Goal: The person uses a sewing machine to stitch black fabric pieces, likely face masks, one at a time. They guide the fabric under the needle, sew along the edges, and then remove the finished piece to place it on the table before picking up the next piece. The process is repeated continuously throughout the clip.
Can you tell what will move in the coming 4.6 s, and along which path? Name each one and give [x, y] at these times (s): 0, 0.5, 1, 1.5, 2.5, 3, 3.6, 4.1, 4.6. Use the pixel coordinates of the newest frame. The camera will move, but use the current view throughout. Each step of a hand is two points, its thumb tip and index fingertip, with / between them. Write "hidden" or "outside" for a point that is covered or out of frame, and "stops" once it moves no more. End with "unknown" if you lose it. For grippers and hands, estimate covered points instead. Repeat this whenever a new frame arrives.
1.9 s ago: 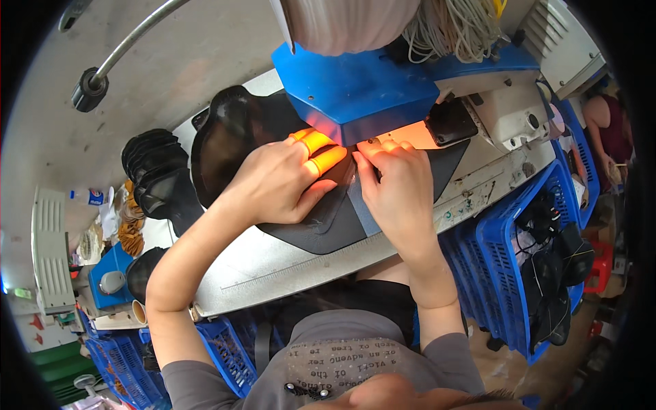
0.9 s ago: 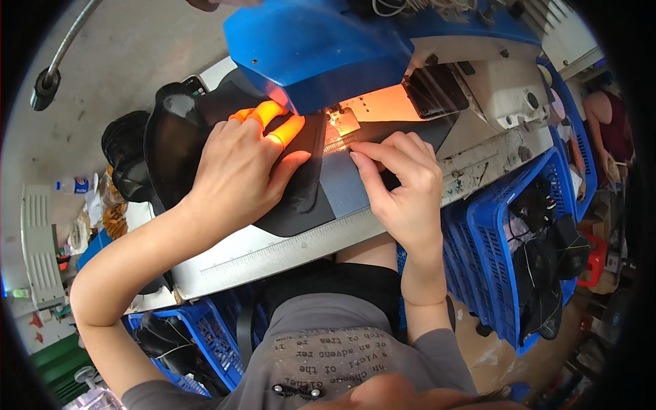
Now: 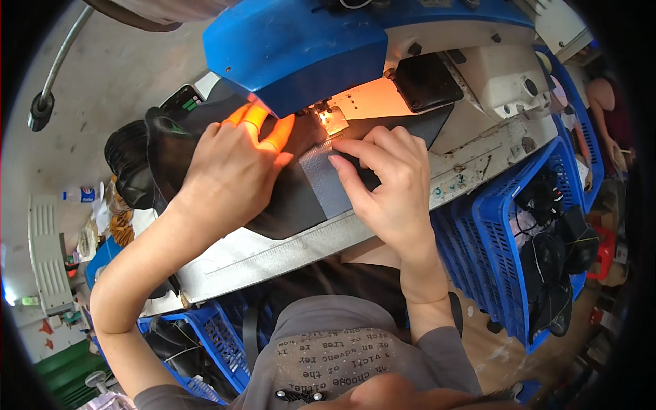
black molded fabric piece: [205, 149] [206, 169] [212, 189] [227, 215] [243, 235] [242, 230] [242, 228] stops
left hand: [276, 159]/[283, 117] [276, 143]/[266, 119] [282, 141]/[266, 122] [286, 250]/[279, 209] [279, 250]/[275, 242] [282, 240]/[283, 236] [282, 236]/[284, 233] stops
right hand: [339, 162]/[340, 148] [341, 161]/[339, 152] [343, 160]/[343, 155] [345, 175]/[340, 164] [292, 251]/[294, 246] [290, 239]/[292, 239] stops

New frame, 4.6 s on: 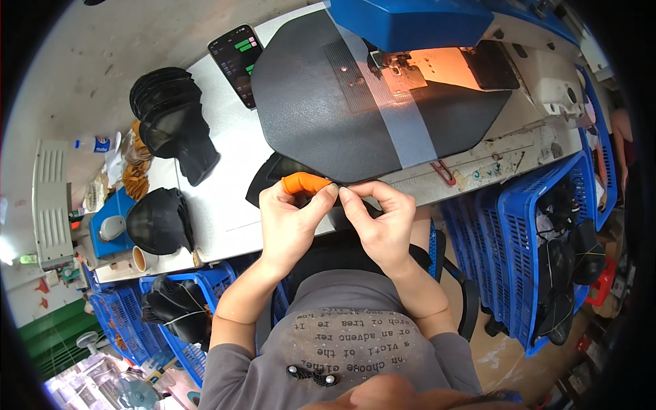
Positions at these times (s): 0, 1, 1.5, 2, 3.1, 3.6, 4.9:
black molded fabric piece: [289, 174] [341, 219] [335, 220] [328, 229] [157, 226] stops
black molded fabric piece: [179, 137] [179, 137] [179, 137] [179, 137] [176, 138] [222, 87] [280, 23]
left hand: [332, 187]/[332, 187] [312, 200]/[312, 206] [303, 206]/[306, 202] [296, 220]/[305, 203] [211, 168]/[200, 150] [254, 147]/[253, 125] [351, 105]/[358, 78]
right hand: [340, 195]/[340, 193] [359, 216]/[364, 207] [354, 209]/[360, 202] [344, 211]/[353, 206] [372, 168]/[363, 159] [345, 162]/[349, 153] [395, 83]/[396, 82]

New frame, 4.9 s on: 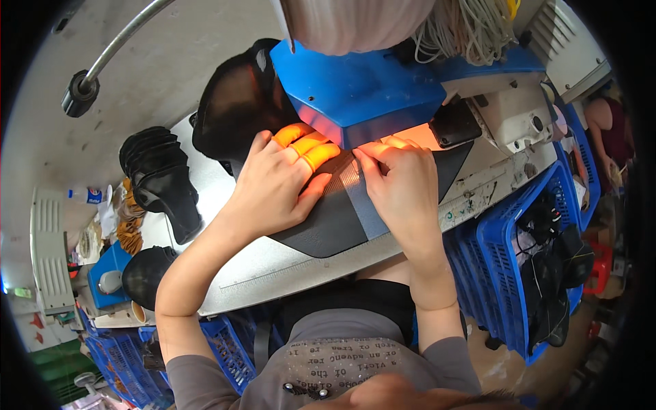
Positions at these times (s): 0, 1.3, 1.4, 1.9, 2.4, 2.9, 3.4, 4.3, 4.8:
black molded fabric piece: [251, 118] [252, 164] [253, 168] [266, 164] [244, 148] [251, 190] [248, 190] [197, 244] [157, 267]
left hand: [322, 179]/[326, 152] [320, 172]/[325, 147] [321, 178]/[324, 152] [315, 188]/[329, 161] [304, 170]/[314, 145] [316, 169]/[310, 147] [309, 154]/[297, 135] [209, 247]/[199, 231] [165, 272]/[153, 259]
right hand: [360, 154]/[362, 151] [383, 186]/[383, 179] [380, 187]/[381, 179] [371, 197]/[371, 189] [373, 198]/[372, 190] [373, 198]/[372, 189] [375, 195]/[375, 191] [385, 187]/[385, 184] [392, 183]/[392, 177]

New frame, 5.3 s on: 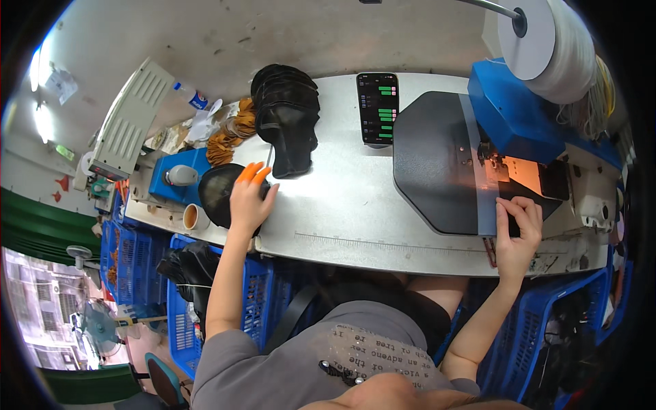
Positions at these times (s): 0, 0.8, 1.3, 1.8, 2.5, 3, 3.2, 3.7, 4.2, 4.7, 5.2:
black molded fabric piece: [287, 131] [345, 108] [407, 131] [414, 99] [411, 90] [405, 102] [400, 127] [407, 142] [395, 109] [382, 143] [381, 146]
left hand: [276, 191]/[268, 168] [360, 164]/[372, 141] [454, 206]/[467, 178] [454, 180]/[462, 160] [444, 161]/[456, 148] [447, 163]/[455, 147] [455, 170]/[464, 152] [443, 186]/[465, 173] [448, 165]/[446, 151] [457, 165]/[449, 148] [456, 150]/[443, 137]
right hand: [499, 208]/[501, 203] [489, 206]/[491, 202] [475, 197]/[483, 191] [485, 175]/[485, 170] [500, 195]/[504, 189] stops

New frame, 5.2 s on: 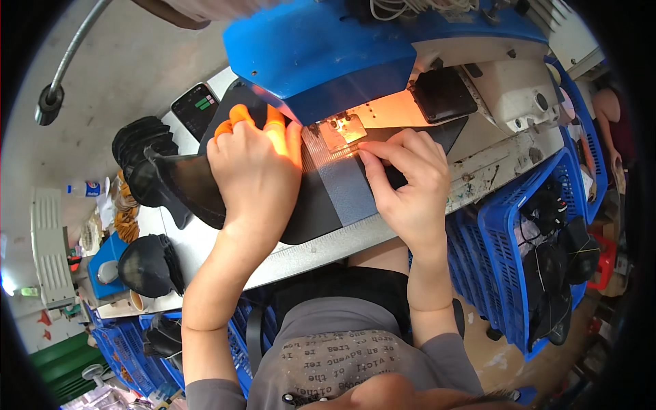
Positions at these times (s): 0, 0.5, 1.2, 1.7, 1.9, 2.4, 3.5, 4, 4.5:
black molded fabric piece: [210, 174] [219, 221] [181, 226] [140, 270] stops
black molded fabric piece: [147, 181] [147, 181] [147, 181] [147, 181] [147, 181] [153, 185] [218, 141] [216, 97] [214, 92]
left hand: [294, 127]/[273, 121] [306, 236]/[279, 187] [187, 233]/[176, 219] [172, 279]/[155, 265] [175, 266]/[159, 253] [190, 199]/[186, 195] [313, 190]/[325, 155] [302, 156]/[305, 126] [288, 146]/[295, 123]
right hand: [366, 156]/[367, 150] [369, 152]/[371, 148] [381, 145]/[381, 141] [384, 144]/[386, 138] [387, 144]/[389, 137] [383, 145]/[382, 139] [351, 154]/[353, 146] [342, 133]/[344, 124] [374, 147]/[377, 142]

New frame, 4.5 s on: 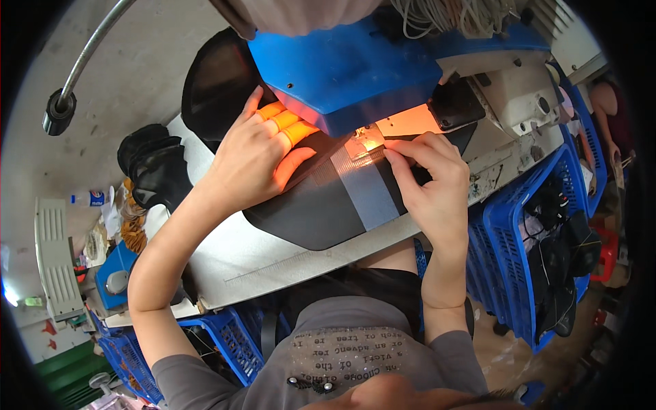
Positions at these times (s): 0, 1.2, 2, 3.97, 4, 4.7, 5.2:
black molded fabric piece: [231, 102] [252, 165] [227, 186] [294, 284] stops
left hand: [304, 154]/[309, 131] [311, 177]/[329, 160] [310, 151]/[306, 127] [288, 275]/[288, 260] [289, 275]/[289, 259] [290, 282]/[291, 266] [293, 282]/[295, 266]
right hand: [389, 154]/[391, 148] [384, 154]/[386, 151] [383, 156]/[385, 151] [324, 250]/[318, 247] [324, 250]/[318, 248] [319, 244]/[313, 243] [319, 246]/[314, 248]

